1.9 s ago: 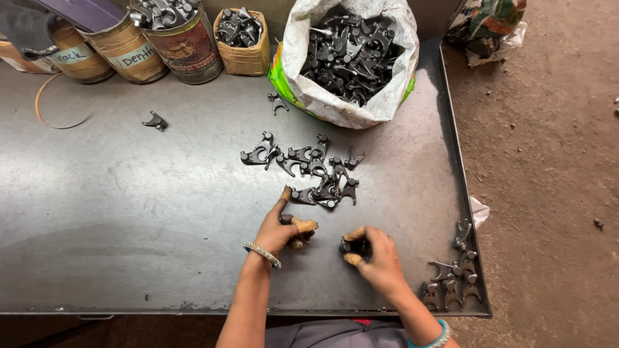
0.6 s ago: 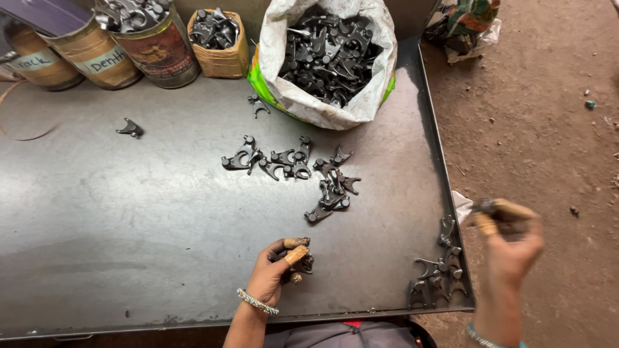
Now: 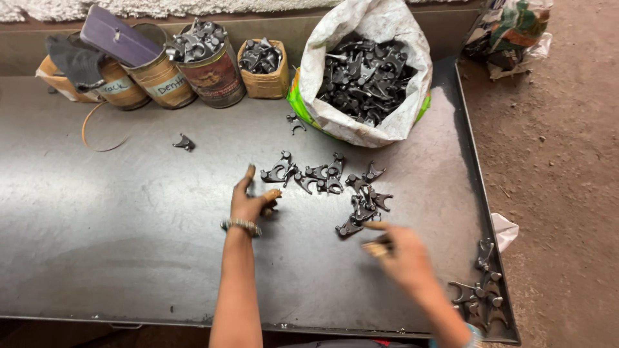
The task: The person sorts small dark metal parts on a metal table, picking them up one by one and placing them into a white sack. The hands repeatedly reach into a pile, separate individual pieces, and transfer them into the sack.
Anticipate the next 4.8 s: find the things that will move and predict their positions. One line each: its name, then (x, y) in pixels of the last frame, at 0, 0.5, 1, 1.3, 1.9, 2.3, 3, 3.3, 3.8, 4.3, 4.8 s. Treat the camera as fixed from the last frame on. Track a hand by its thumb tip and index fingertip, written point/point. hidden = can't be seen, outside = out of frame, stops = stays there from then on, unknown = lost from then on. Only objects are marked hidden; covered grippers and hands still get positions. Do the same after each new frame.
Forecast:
bunch of dark metal forks: (268, 206) (279, 224) (290, 243) (298, 255) (271, 268) (273, 268) (306, 250) (310, 250) (323, 257) (345, 281) (357, 284)
dark metal fork: (348, 228) (363, 258) (393, 278) (406, 275) (535, 321) hidden hidden hidden hidden hidden hidden
dark metal fork: hidden hidden hidden hidden hidden hidden hidden hidden (373, 258) (390, 256) hidden
left hand: (280, 191)/(253, 163) (314, 202)/(310, 163) (335, 252)/(328, 215) (319, 260)/(303, 223) (288, 275)/(275, 235) (287, 277)/(273, 238) (319, 260)/(300, 223) (323, 259)/(309, 230) (338, 260)/(323, 234) (342, 261)/(352, 260) (345, 258)/(366, 261)
right hand: (367, 248)/(371, 228) (360, 270)/(365, 259) (387, 284)/(405, 264) (398, 283)/(420, 262) (507, 303)/(521, 305) (469, 330)/(472, 337) (388, 250)/(394, 228) (363, 251)/(370, 227) (377, 276)/(390, 250) (409, 253)/(403, 250) (376, 241)/(381, 230)

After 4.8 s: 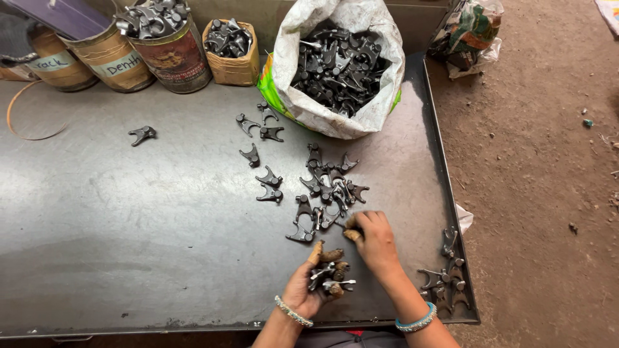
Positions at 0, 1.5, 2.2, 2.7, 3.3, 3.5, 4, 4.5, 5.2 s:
bunch of dark metal forks: (329, 277) (303, 270) (331, 275) (345, 106) hidden hidden hidden hidden hidden
dark metal fork: (348, 226) (363, 254) (338, 264) hidden hidden hidden hidden hidden hidden
dark metal fork: hidden hidden hidden (362, 191) (355, 202) (357, 233) (352, 247) (359, 275) (448, 233)
left hand: (316, 251)/(338, 254) (291, 252)/(307, 244) (323, 259)/(335, 250) (319, 86)/(341, 79) (287, 116)/(269, 93) (291, 135)/(281, 114) (318, 192)/(310, 171) (264, 240)/(251, 228) (206, 173)/(179, 154)
right hand: (347, 234)/(352, 223) (356, 262)/(370, 249) (353, 266)/(351, 257) (366, 196)/(367, 182) (354, 213)/(353, 192) (352, 242)/(364, 224) (355, 257)/(360, 232) (359, 282)/(362, 269) (427, 237)/(440, 222)

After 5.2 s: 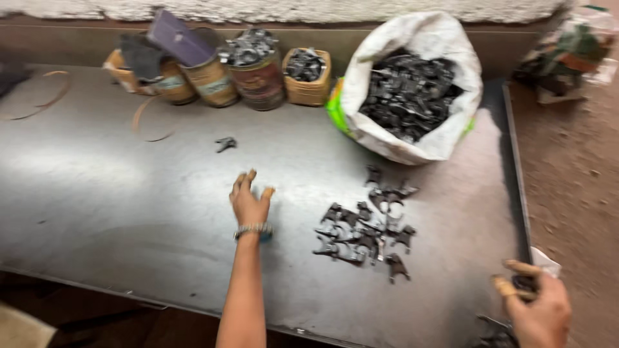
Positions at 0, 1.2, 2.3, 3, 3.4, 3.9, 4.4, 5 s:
dark metal fork: (226, 144) hidden (380, 291) (384, 298) (391, 297) hidden hidden hidden
dark metal fork: (397, 267) (404, 290) (424, 276) (422, 275) (422, 275) (426, 274) (435, 286) (469, 331)
bunch of dark metal forks: hidden hidden hidden hidden hidden (353, 285) (374, 298) (276, 301)
left hand: (273, 185)/(253, 166) (311, 231)/(298, 209) (378, 291)/(368, 275) (360, 284)/(361, 269) (379, 292)/(379, 278) (347, 265)/(358, 262) (369, 275)/(382, 273) (293, 313)/(290, 295)
right hand: (496, 283)/(514, 269) (403, 293)/(411, 276) (421, 280)/(434, 265) (390, 308)/(398, 290) (408, 296)/(402, 295) (426, 283)/(429, 271) (458, 282)/(444, 279) (456, 338)/(465, 315)

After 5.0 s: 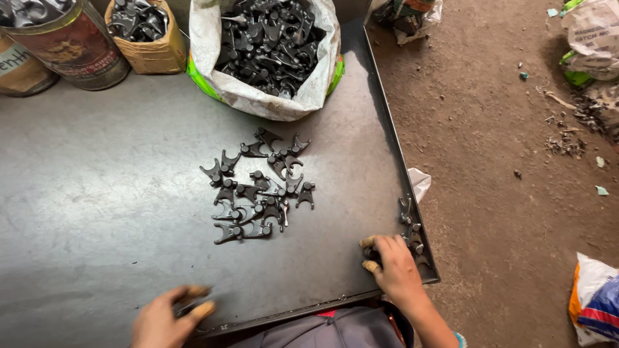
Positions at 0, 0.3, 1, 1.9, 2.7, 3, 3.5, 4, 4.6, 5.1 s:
dark metal fork: (372, 254) (347, 243) (341, 241) hidden hidden hidden hidden hidden hidden hidden
bunch of dark metal forks: (189, 304) (177, 322) (225, 257) (304, 264) (224, 243) (228, 239) (202, 251) (192, 259) (238, 253) (252, 244)
dark metal fork: (181, 324) (188, 321) (232, 265) hidden hidden hidden hidden hidden hidden hidden
dark metal fork: hidden hidden hidden (350, 238) (342, 249) (352, 247) (424, 306) hidden hidden hidden
dark metal fork: (306, 194) (306, 194) (306, 194) (306, 194) (306, 194) (306, 194) (306, 194) (306, 194) (310, 203) (316, 213)
left hand: (213, 307)/(205, 289) (193, 334)/(169, 321) (238, 257)/(222, 256) (286, 237)/(312, 244) (192, 219)/(223, 221) (198, 217)/(230, 219) (172, 228)/(204, 233) (157, 238)/(194, 236) (211, 232)/(242, 233) (228, 224)/(254, 224)
right hand: (364, 265)/(366, 243) (342, 254)/(345, 232) (355, 247)/(347, 226) (340, 242)/(335, 238) (362, 243)/(357, 224) (353, 252)/(355, 237) (406, 287)/(412, 284) (455, 230)/(460, 228) (317, 206)/(314, 189) (317, 220)/(322, 199)

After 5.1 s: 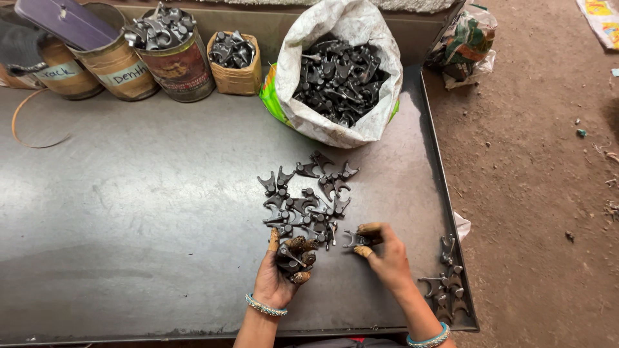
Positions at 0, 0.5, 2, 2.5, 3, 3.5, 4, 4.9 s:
bunch of dark metal forks: (292, 259) (310, 248) (310, 236) hidden hidden hidden hidden hidden
dark metal fork: (357, 240) (345, 223) hidden hidden hidden hidden hidden hidden
dark metal fork: hidden hidden hidden (330, 218) (336, 233) (336, 238) hidden hidden
dark metal fork: hidden hidden hidden hidden hidden hidden (326, 243) (372, 228)
left hand: (273, 237)/(296, 240) (288, 223)/(321, 222) (292, 208)/(315, 212) (306, 62)/(324, 67) (320, 228)/(320, 217) (317, 237)/(319, 235) (294, 233)/(297, 233) (320, 240)/(303, 232)
right hand: (356, 247)/(364, 227) (363, 218)/(357, 216) (332, 222)/(325, 202) (327, 226)/(330, 212) (339, 239)/(349, 221) (354, 236)/(347, 230) (341, 255)/(329, 236) (391, 223)/(370, 219)

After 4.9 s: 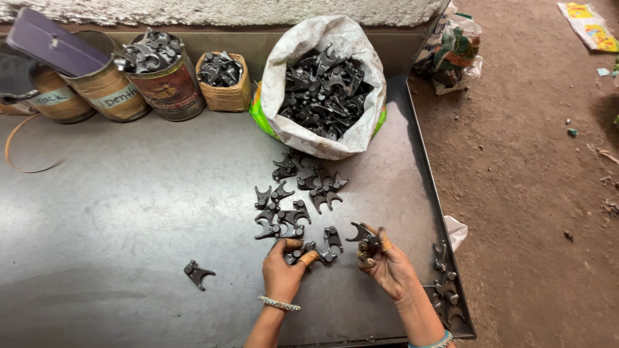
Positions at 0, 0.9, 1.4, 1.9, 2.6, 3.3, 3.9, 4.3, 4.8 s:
dark metal fork: (198, 275) (195, 270) (199, 275) (194, 267) (273, 273) (284, 270) (315, 283) (318, 286) (289, 277)
dark metal fork: (366, 238) (448, 227) hidden hidden hidden hidden hidden hidden hidden
dark metal fork: (333, 238) (333, 238) (339, 242) (360, 264) (386, 256) hidden hidden hidden hidden
dark metal fork: (324, 257) (324, 257) (324, 257) (324, 257) (324, 257) (333, 261) (341, 259) (336, 262) hidden
left hand: (314, 252)/(297, 245) (214, 270)/(181, 260) (220, 273)/(191, 267) (212, 271)/(176, 264) (282, 271)/(265, 266) (295, 273)/(271, 260) (323, 268)/(325, 263) (324, 265)/(327, 270) (285, 252)/(293, 253)
right hand: (384, 232)/(363, 229) (430, 220)/(433, 213) (331, 240)/(332, 230) (360, 273)/(364, 253) (379, 260)/(396, 247) (335, 278)/(328, 251) (359, 258)/(358, 241) (354, 258)/(345, 252) (314, 259)/(315, 235)

